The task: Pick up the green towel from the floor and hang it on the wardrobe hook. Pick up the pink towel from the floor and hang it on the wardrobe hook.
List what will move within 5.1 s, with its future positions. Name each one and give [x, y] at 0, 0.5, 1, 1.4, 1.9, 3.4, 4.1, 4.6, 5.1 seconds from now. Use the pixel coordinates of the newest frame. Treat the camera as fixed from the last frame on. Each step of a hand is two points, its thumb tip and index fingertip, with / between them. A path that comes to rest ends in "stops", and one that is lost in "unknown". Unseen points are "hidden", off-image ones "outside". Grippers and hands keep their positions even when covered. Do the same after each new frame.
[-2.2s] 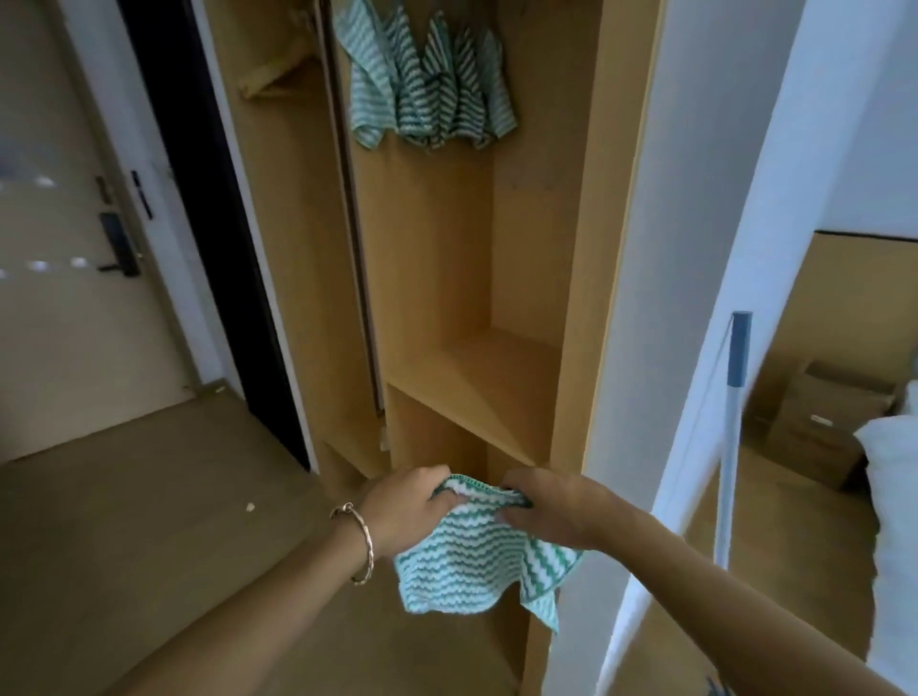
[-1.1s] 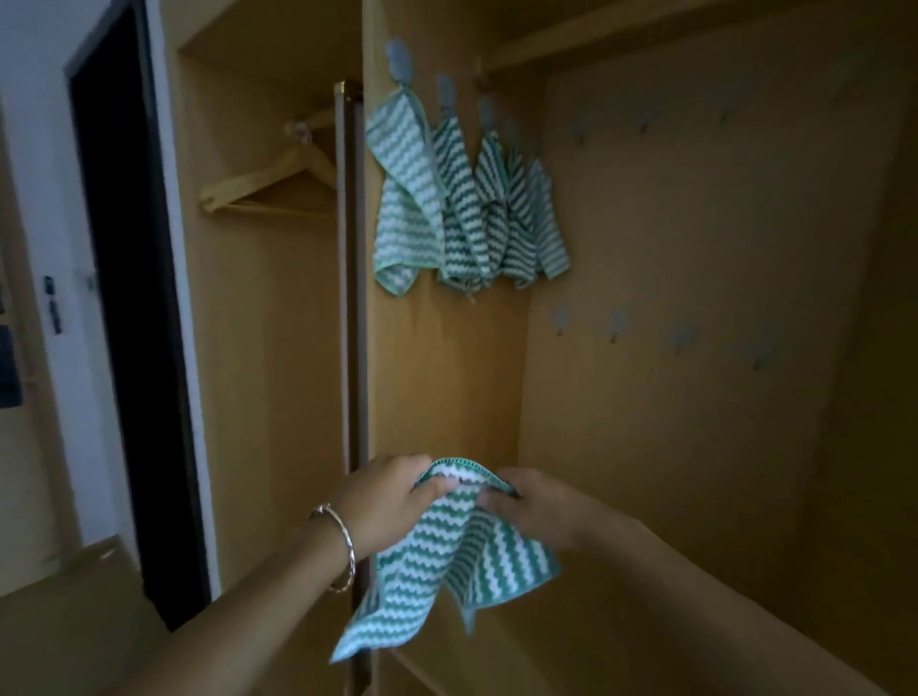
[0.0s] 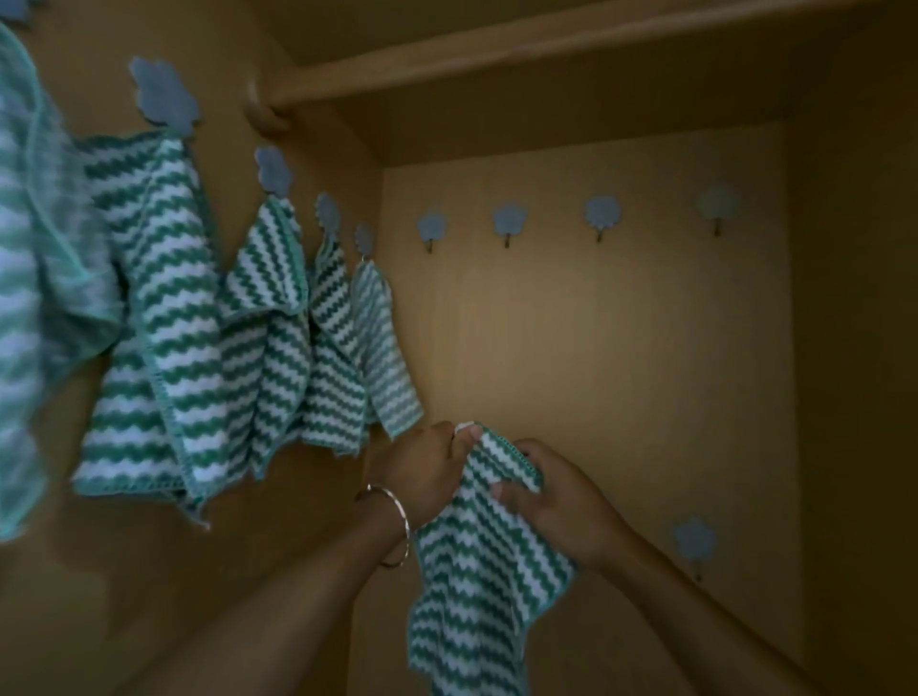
green and white striped towel: [480, 560] [447, 370] [429, 331] [426, 345] [432, 297] [432, 297] hidden hidden hidden
left hand: [477, 419]/[464, 453] [438, 257]/[427, 263] [398, 232]/[389, 215] [411, 270]/[409, 255] [446, 366]/[434, 315] outside unknown
right hand: [486, 476]/[488, 455] [458, 301]/[452, 280] [435, 237]/[427, 220] [434, 284]/[435, 280] [442, 372]/[449, 364] outside unknown

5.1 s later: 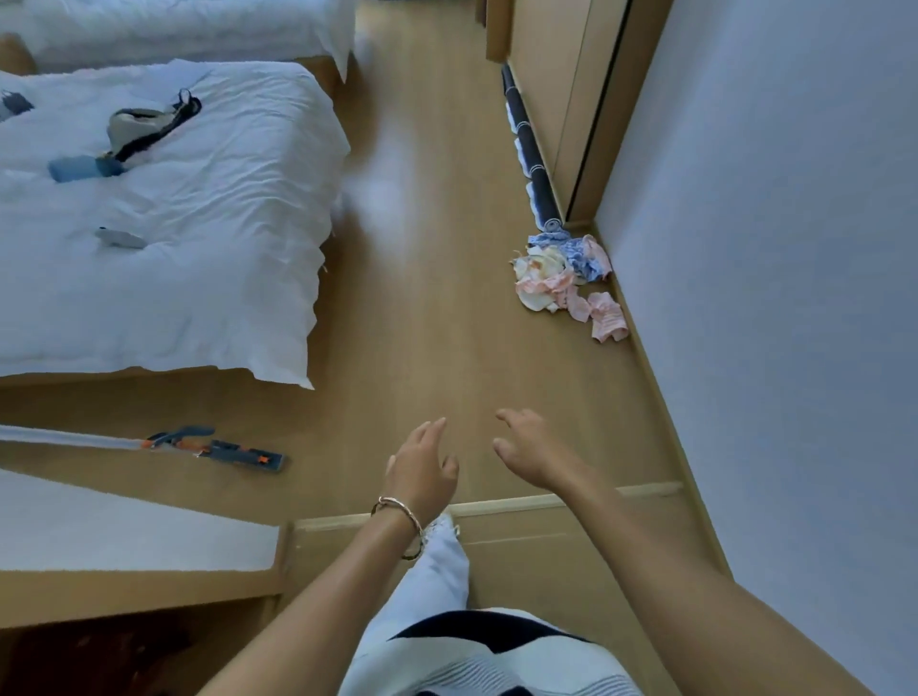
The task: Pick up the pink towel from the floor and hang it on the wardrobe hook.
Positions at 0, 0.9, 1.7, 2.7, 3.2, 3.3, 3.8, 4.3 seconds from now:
pink and white striped towel: [542, 284] [542, 284] [542, 284] [542, 284] [542, 284] [542, 284] [542, 284] [573, 281]
left hand: [450, 452]/[441, 414] [493, 244]/[500, 227] [578, 154]/[582, 145] [586, 167]/[590, 164] [574, 238]/[577, 238] [569, 251]/[572, 251] [563, 274]/[569, 268] [577, 262]/[575, 266]
right hand: [494, 441]/[498, 413] [550, 260]/[560, 254] [630, 172]/[627, 169] [623, 189]/[620, 195] [601, 261]/[598, 265] [596, 270]/[593, 274] [585, 290]/[582, 294] [578, 268]/[576, 267]

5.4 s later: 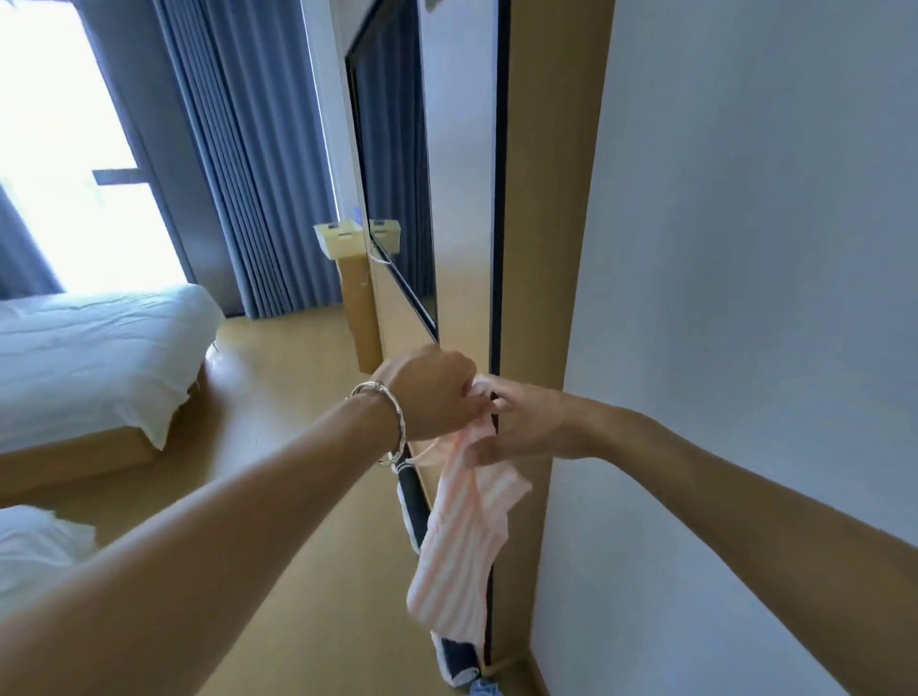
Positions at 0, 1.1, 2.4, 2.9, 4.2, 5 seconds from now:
pink and white striped towel: [462, 524] outside hidden hidden hidden hidden
right hand: [455, 462]/[447, 402] outside unknown

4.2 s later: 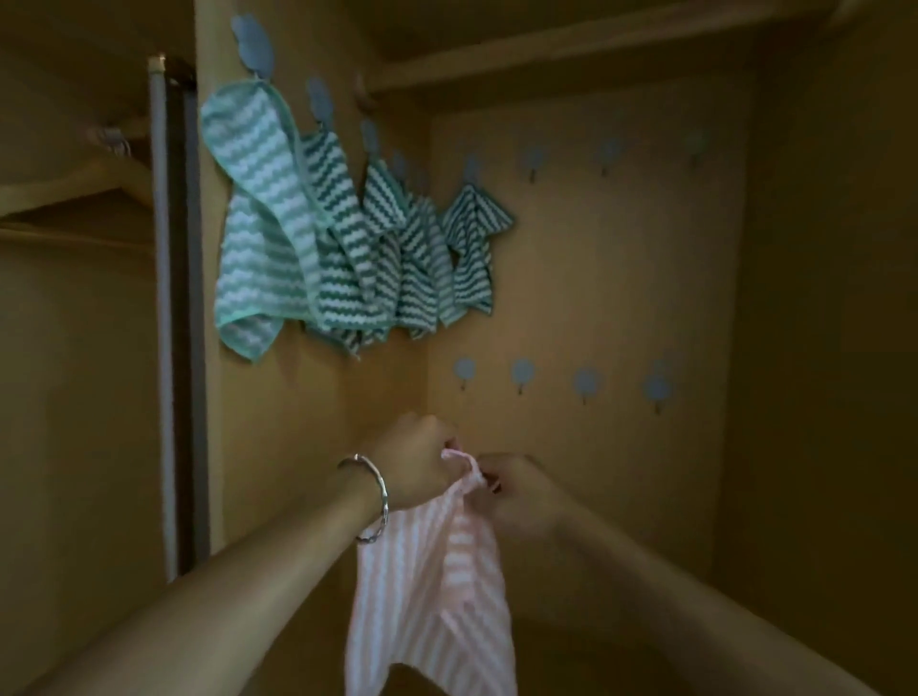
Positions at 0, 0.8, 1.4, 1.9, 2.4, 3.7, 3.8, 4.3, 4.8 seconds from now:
pink and white striped towel: [435, 596] [549, 347] [541, 252] [540, 253] [533, 257] [533, 241] stops
left hand: [463, 449]/[453, 462] [542, 260]/[527, 267] [516, 163]/[512, 145] [520, 169]/[523, 152] [527, 200]/[525, 175] [565, 399]/[559, 348] [574, 400]/[571, 348] [571, 426]/[588, 372] [617, 480]/[637, 422]
right hand: [459, 486]/[458, 506] [568, 275]/[562, 266] [559, 181]/[543, 170] [542, 185]/[537, 161] [526, 211]/[524, 210] [559, 403]/[559, 349] [570, 405]/[570, 350] [600, 445]/[594, 386] [628, 509]/[625, 433]

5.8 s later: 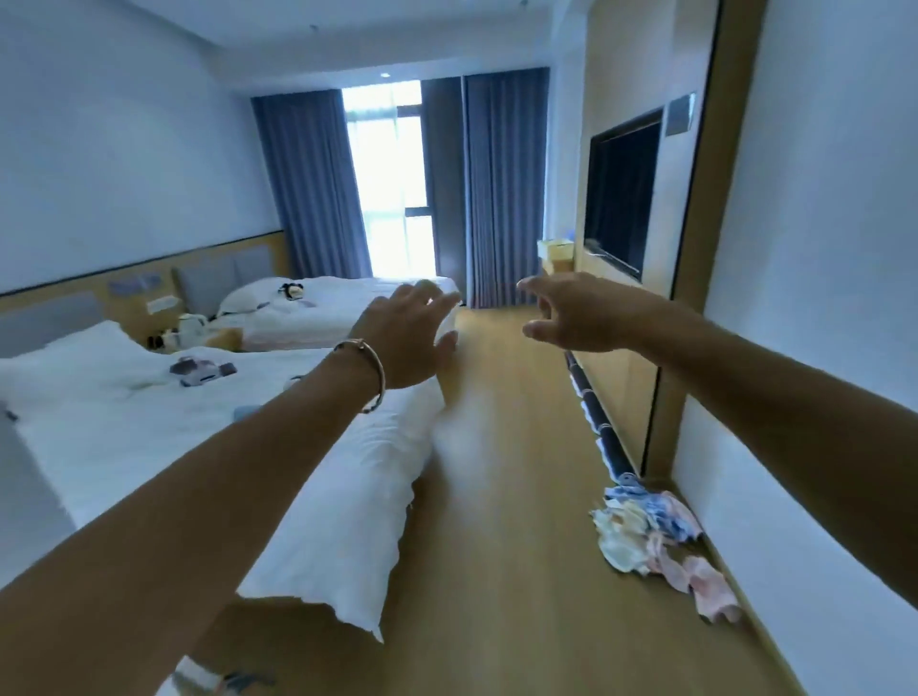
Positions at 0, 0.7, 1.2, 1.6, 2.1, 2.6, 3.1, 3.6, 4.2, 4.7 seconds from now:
left hand: [454, 328]/[456, 286] [611, 429]/[620, 412] [519, 471]/[525, 464] [586, 489]/[594, 486] [649, 446]/[651, 443] [657, 429]/[659, 430] [639, 407]/[642, 410] [628, 405]/[632, 410] [658, 407]/[660, 412] [663, 440]/[667, 446]
right hand: [523, 329]/[517, 279] [640, 432]/[639, 409] [575, 459]/[572, 452] [660, 487]/[665, 485] [696, 450]/[698, 455] [708, 434]/[706, 439] [689, 411]/[687, 415] [667, 412]/[666, 417] [681, 424]/[677, 431] [682, 456]/[680, 463]

